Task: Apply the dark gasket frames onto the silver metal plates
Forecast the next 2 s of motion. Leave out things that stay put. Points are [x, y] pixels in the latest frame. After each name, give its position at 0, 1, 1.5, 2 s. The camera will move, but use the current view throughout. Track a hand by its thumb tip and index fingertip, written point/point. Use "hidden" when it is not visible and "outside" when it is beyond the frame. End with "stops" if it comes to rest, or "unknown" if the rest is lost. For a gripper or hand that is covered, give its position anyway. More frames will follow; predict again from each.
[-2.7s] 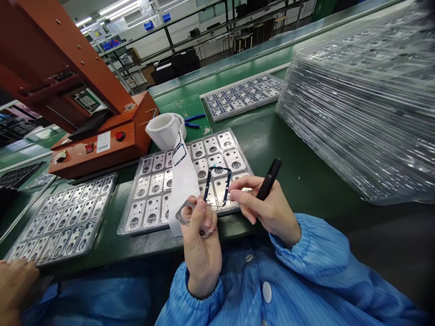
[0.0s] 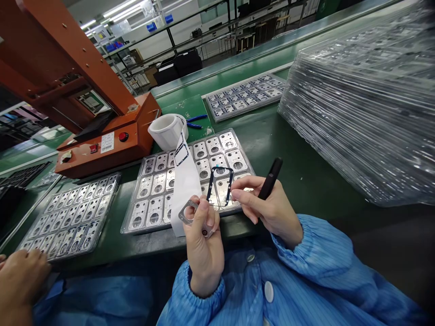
silver metal plate: [196, 216] [197, 217] [205, 218] [222, 225]
dark gasket frame: [220, 185] [226, 188] [235, 170] [230, 161]
black pen-like tool: [271, 179] [273, 180] [289, 183] [260, 195]
left hand: [206, 201]/[198, 201] [215, 201]/[205, 199] [193, 203]/[205, 212] [209, 205]/[224, 218]
right hand: [229, 198]/[230, 194] [232, 202]/[236, 199] [242, 190]/[243, 188] [225, 211]/[229, 176]

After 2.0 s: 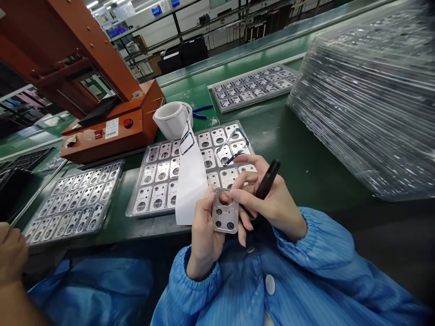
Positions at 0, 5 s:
left hand: [213, 191]/[228, 204] [72, 215]/[99, 221]
right hand: [229, 196]/[235, 163] [193, 237]/[189, 230]

